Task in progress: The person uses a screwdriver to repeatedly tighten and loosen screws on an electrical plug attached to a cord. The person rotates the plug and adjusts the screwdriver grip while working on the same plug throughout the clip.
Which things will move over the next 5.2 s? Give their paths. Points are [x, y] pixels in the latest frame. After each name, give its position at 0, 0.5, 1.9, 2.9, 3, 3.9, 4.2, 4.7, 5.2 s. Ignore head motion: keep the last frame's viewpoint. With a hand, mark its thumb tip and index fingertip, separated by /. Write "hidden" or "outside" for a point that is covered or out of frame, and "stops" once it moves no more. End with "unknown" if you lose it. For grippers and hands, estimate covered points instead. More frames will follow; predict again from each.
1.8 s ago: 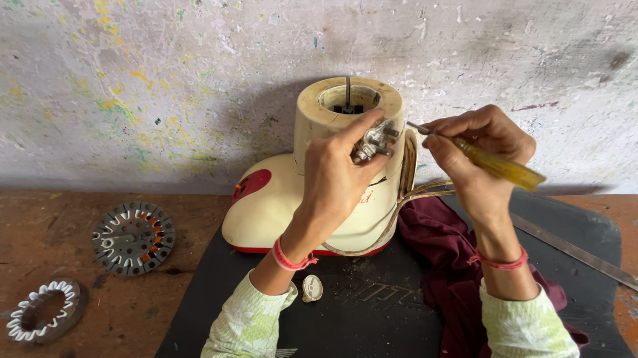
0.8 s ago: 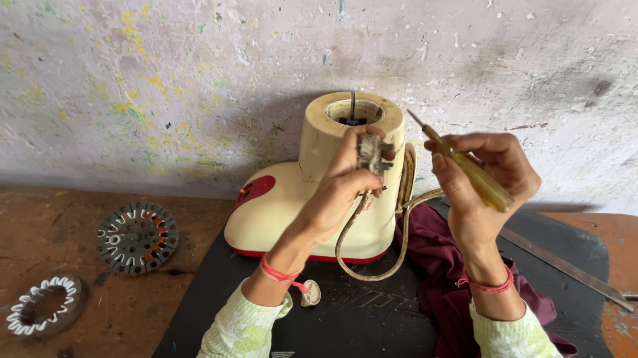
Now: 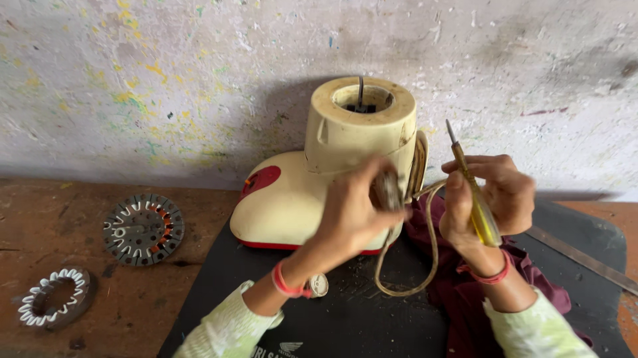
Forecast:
clear electrical plug with cord: [388, 190] [376, 222] [365, 225] [373, 228] stops
yellow-handled screwdriver: [473, 189] [412, 259] [429, 248] [409, 270] [411, 265] [410, 271] [413, 263] [417, 263] [411, 270]
left hand: [404, 213]/[391, 178] [390, 240]/[380, 201] [381, 243]/[375, 209] [377, 236]/[379, 215] [377, 236]/[378, 215] [375, 233]/[378, 215] [376, 233]/[380, 216] [370, 229]/[374, 213] [373, 231]/[375, 213]
right hand: [463, 175]/[481, 172] [395, 239]/[409, 246] [415, 236]/[431, 232] [388, 244]/[399, 245] [390, 242]/[403, 243] [388, 246]/[400, 249] [394, 243]/[404, 243] [397, 243]/[410, 243] [388, 247]/[400, 246]

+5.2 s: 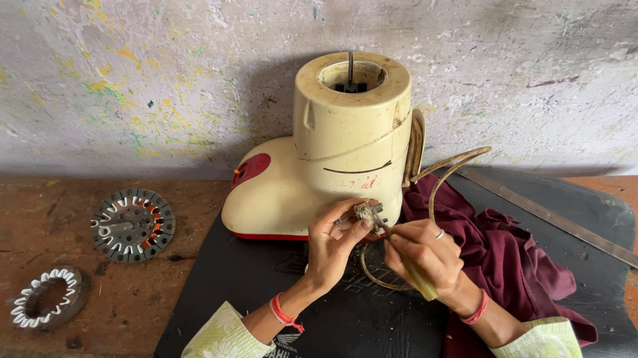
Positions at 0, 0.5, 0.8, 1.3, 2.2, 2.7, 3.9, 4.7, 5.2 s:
clear electrical plug with cord: [367, 215] [366, 215] [364, 214] [363, 214] [406, 192] [392, 202] [389, 203] stops
yellow-handled screwdriver: [409, 262] [412, 250] [410, 254] [408, 264] [439, 253] [429, 256] [431, 256] [438, 252] [434, 258]
left hand: [368, 221]/[370, 201] [368, 221]/[371, 202] [365, 220]/[368, 202] [362, 216]/[366, 198] [407, 199]/[409, 185] [399, 218]/[394, 187] [396, 218]/[392, 186] [394, 219]/[386, 189] [394, 220]/[388, 190]
right hand: [384, 238]/[396, 237] [393, 230]/[405, 231] [389, 232]/[402, 233] [384, 241]/[396, 241] [420, 224]/[435, 229] [410, 233]/[424, 236] [413, 232]/[424, 238] [414, 222]/[430, 223] [409, 227]/[423, 233]

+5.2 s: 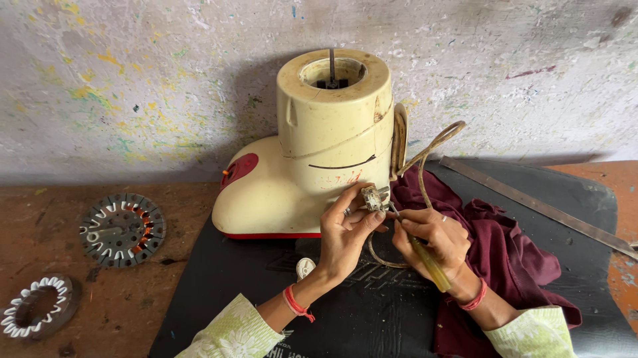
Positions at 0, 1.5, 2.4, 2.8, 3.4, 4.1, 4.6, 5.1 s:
yellow-handled screwdriver: [420, 249] [417, 243] [418, 243] [416, 248] [417, 240] [420, 234] [418, 235] [418, 248]

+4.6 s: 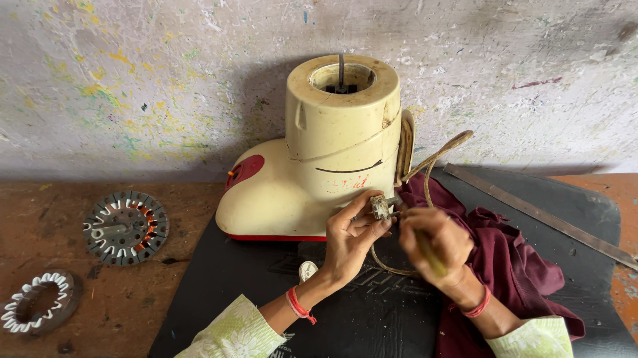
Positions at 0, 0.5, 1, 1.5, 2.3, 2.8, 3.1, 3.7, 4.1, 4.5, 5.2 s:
clear electrical plug with cord: [380, 207] [381, 208] [383, 210] [383, 210] [378, 206] [376, 206] [375, 206] [385, 220] [382, 231] [414, 212] [389, 213]
yellow-handled screwdriver: [423, 242] [423, 254] [424, 245] [419, 250] [416, 264] [414, 265] [414, 261] [426, 235] [407, 241] [449, 228] [432, 238]
left hand: [388, 222]/[384, 192] [389, 223]/[384, 193] [390, 226]/[384, 194] [388, 225]/[384, 195] [385, 220]/[379, 192] [383, 219]/[378, 190] [379, 217]/[375, 197] [370, 208]/[385, 231] [371, 209]/[386, 232] [392, 234]/[402, 224] [375, 221]/[384, 212]
right hand: [405, 220]/[411, 221] [403, 230]/[416, 236] [406, 222]/[419, 231] [400, 225]/[413, 234] [401, 236]/[410, 245] [402, 240]/[412, 249] [399, 242]/[412, 247] [407, 226]/[408, 217] [378, 241]/[385, 222] [412, 217]/[434, 207] [397, 226]/[417, 219]

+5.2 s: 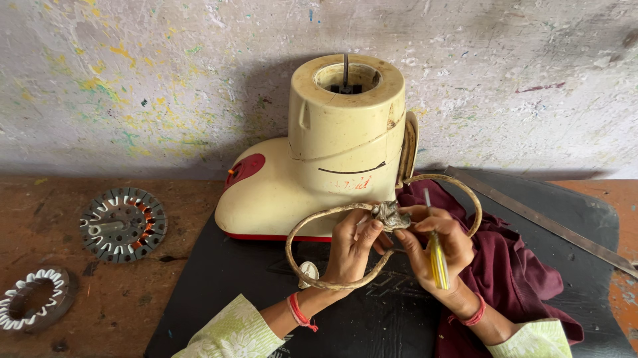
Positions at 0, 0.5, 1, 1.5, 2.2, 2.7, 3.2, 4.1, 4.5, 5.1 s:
clear electrical plug with cord: [392, 216] [384, 221] [379, 230] [381, 232] [385, 229] stops
yellow-handled screwdriver: [435, 242] [450, 234] [436, 243] [434, 250] [435, 245] [440, 230] [439, 255] [433, 247] [441, 226] [436, 222]
left hand: [378, 223]/[386, 215] [383, 228]/[391, 227] [376, 229]/[384, 230] [378, 228]/[388, 232] [378, 224]/[388, 232] [378, 230]/[387, 233] stops
right hand: [399, 229]/[419, 222] [431, 221]/[431, 212] [418, 229]/[429, 227] [412, 232]/[421, 240] [418, 226]/[425, 231] [420, 218]/[431, 226] [417, 226]/[426, 237] [411, 224]/[422, 231] [418, 213]/[428, 223] [416, 211]/[426, 220]

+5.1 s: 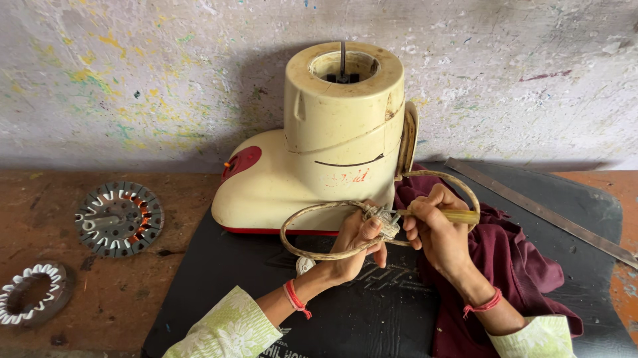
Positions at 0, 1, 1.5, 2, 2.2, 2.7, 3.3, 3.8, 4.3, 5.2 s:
yellow-handled screwdriver: [437, 215] [430, 250] [439, 232] [436, 249] [434, 247] [449, 229] [439, 245] [433, 252] stops
left hand: [373, 220]/[383, 227] [374, 220]/[390, 231] [364, 207]/[378, 240] [373, 216]/[386, 235] [371, 209]/[387, 236] [367, 206]/[375, 233] [370, 210]/[378, 225] [372, 210]/[380, 230] [374, 211]/[382, 229] [382, 218]/[380, 220]
right hand: [416, 204]/[427, 212] [407, 223]/[419, 235] [417, 217]/[423, 222] [411, 227]/[420, 231] [419, 218]/[431, 233] [435, 215]/[436, 221] [420, 227]/[420, 223] [413, 231]/[419, 236] stops

